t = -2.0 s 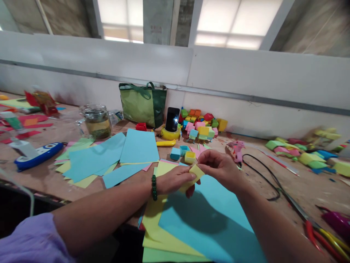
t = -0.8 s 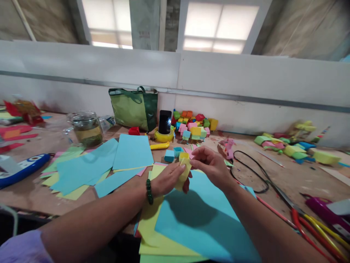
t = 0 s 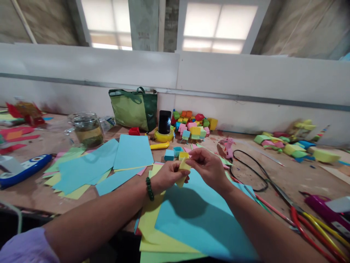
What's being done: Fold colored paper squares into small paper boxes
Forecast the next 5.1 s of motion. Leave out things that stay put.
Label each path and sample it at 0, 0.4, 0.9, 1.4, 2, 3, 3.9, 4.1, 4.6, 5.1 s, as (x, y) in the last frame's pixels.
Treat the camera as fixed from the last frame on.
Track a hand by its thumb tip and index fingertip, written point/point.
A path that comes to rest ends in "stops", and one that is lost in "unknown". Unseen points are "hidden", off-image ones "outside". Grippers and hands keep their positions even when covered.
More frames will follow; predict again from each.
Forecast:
creased yellow paper square: (183, 172) (187, 172) (184, 169) (181, 174) (186, 185) (185, 186) (184, 185) (184, 185) (180, 186) (177, 189)
left hand: (195, 172)/(188, 174) (193, 177)/(190, 180) (192, 172)/(187, 175) (190, 167)/(187, 174) (180, 192)/(181, 199) (174, 194)/(178, 195) (175, 210)/(179, 197) (176, 210)/(180, 195) (173, 215)/(180, 197) (173, 217)/(180, 201)
right hand: (187, 159)/(189, 156) (181, 166)/(186, 170) (196, 148)/(194, 154) (185, 162)/(191, 164) (196, 181)/(195, 177) (184, 181)/(191, 180) (193, 179)/(199, 175) (187, 179)/(194, 175) (182, 181)/(189, 179) (181, 192)/(189, 187)

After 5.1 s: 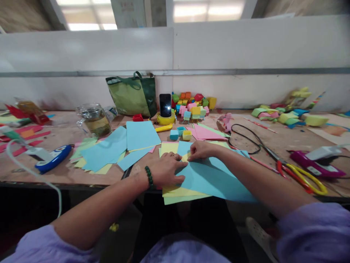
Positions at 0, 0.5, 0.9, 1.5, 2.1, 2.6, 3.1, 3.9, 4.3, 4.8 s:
creased yellow paper square: (185, 159) (190, 156) (191, 155) (187, 159) (191, 156) (193, 154) (192, 154) stops
left hand: (185, 177)/(189, 167) (184, 177)/(188, 166) (189, 179)/(187, 169) (188, 180)/(189, 166) (191, 166)/(187, 156) (190, 159)/(186, 154) (188, 153)/(187, 156) (191, 167)/(190, 167) (189, 172)/(191, 170) (184, 173)/(192, 172)
right hand: (189, 161)/(194, 157) (195, 154)/(204, 153) (200, 157)/(207, 153) (182, 158)/(189, 154) (195, 147)/(202, 149) (202, 151)/(201, 147) (197, 145)/(199, 146) (194, 163)/(195, 159) (195, 164)/(200, 158) (200, 155)/(206, 153)

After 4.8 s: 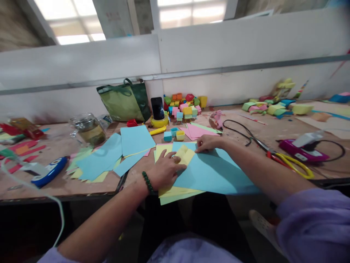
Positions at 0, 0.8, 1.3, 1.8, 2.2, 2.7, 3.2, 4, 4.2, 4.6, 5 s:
creased yellow paper square: (184, 156) (188, 170) (187, 160) (198, 167) (200, 162) (198, 157) (197, 160) (200, 159) (204, 159) (209, 158) (212, 155)
left hand: (178, 173)/(186, 171) (178, 163)/(183, 160) (182, 165)/(185, 163) (186, 170)/(185, 174) (188, 162)/(189, 163) (191, 164)/(194, 157) (189, 157)/(190, 157) (187, 165)/(187, 168) (195, 162)/(194, 161) (206, 167)/(205, 157) (210, 172)/(213, 151)
right hand: (194, 153)/(199, 151) (185, 158)/(187, 161) (192, 165)/(191, 168) (202, 166)/(197, 160) (204, 147)/(201, 144) (204, 165)/(203, 167) (203, 158)/(205, 156) (218, 168)/(211, 170) (216, 165)/(207, 163) (214, 154)/(213, 152) (215, 153)/(213, 148)

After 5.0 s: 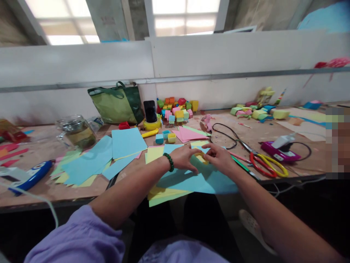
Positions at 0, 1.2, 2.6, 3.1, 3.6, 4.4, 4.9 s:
creased yellow paper square: (200, 156) (201, 171) (192, 167) (193, 167) (193, 167) stops
left hand: (198, 173)/(201, 152) (194, 170)/(202, 170) (187, 172)/(185, 178) (186, 175)/(189, 176) (185, 180)/(190, 177) (182, 180)/(189, 176) (178, 182)/(184, 180)
right hand: (203, 154)/(202, 149) (209, 172)/(202, 171) (203, 176)/(199, 166) (201, 169)/(202, 164) (200, 171)/(205, 153) (192, 171)/(204, 151) (200, 171)/(204, 152)

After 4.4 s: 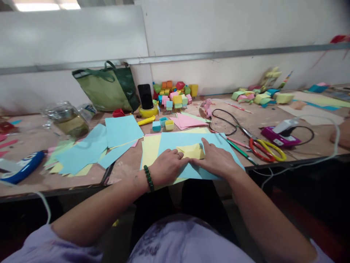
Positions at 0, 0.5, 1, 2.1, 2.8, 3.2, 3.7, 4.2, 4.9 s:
creased yellow paper square: (191, 152) (189, 152) (193, 162) (178, 154) (178, 153) (178, 153) (176, 152) (170, 124) (171, 123)
left hand: (180, 167)/(188, 163) (176, 169)/(183, 167) (185, 166)/(187, 154) (170, 150)/(179, 149) (169, 158)/(167, 154) (170, 168)/(173, 167) (171, 145)/(167, 147) unknown
right hand: (190, 158)/(203, 138) (199, 158)/(203, 139) (200, 146)/(196, 147) (182, 162)/(185, 165) (186, 155)/(187, 151) (187, 157)/(191, 139) (181, 145)/(184, 147) (175, 116)/(180, 112) (178, 113)/(178, 120)

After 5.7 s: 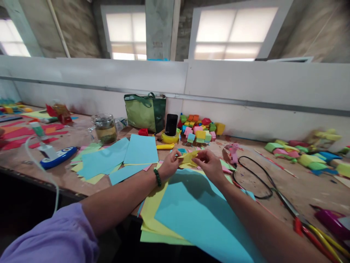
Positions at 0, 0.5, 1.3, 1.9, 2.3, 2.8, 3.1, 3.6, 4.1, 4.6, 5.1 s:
creased yellow paper square: (188, 159) (188, 157) (192, 168) (192, 169) (192, 172) (188, 157) (185, 162) (187, 169) (187, 178) (185, 180) (186, 182)
left hand: (186, 157)/(180, 158) (181, 152)/(182, 152) (184, 158)/(186, 158) (183, 161)/(181, 163) (178, 154)/(174, 157) (186, 156)/(186, 160) (180, 159)/(184, 162) (184, 170)/(184, 171) (185, 175)/(182, 176) (183, 173)/(180, 177) (186, 173)/(187, 174)
right hand: (192, 158)/(198, 155) (202, 157)/(202, 152) (197, 166)/(193, 158) (192, 167)/(193, 165) (198, 174)/(197, 170) (190, 164)/(187, 160) (188, 171)/(190, 171) (194, 162)/(194, 160) (193, 173)/(194, 174) (192, 172)/(192, 171) (190, 170)/(188, 170)

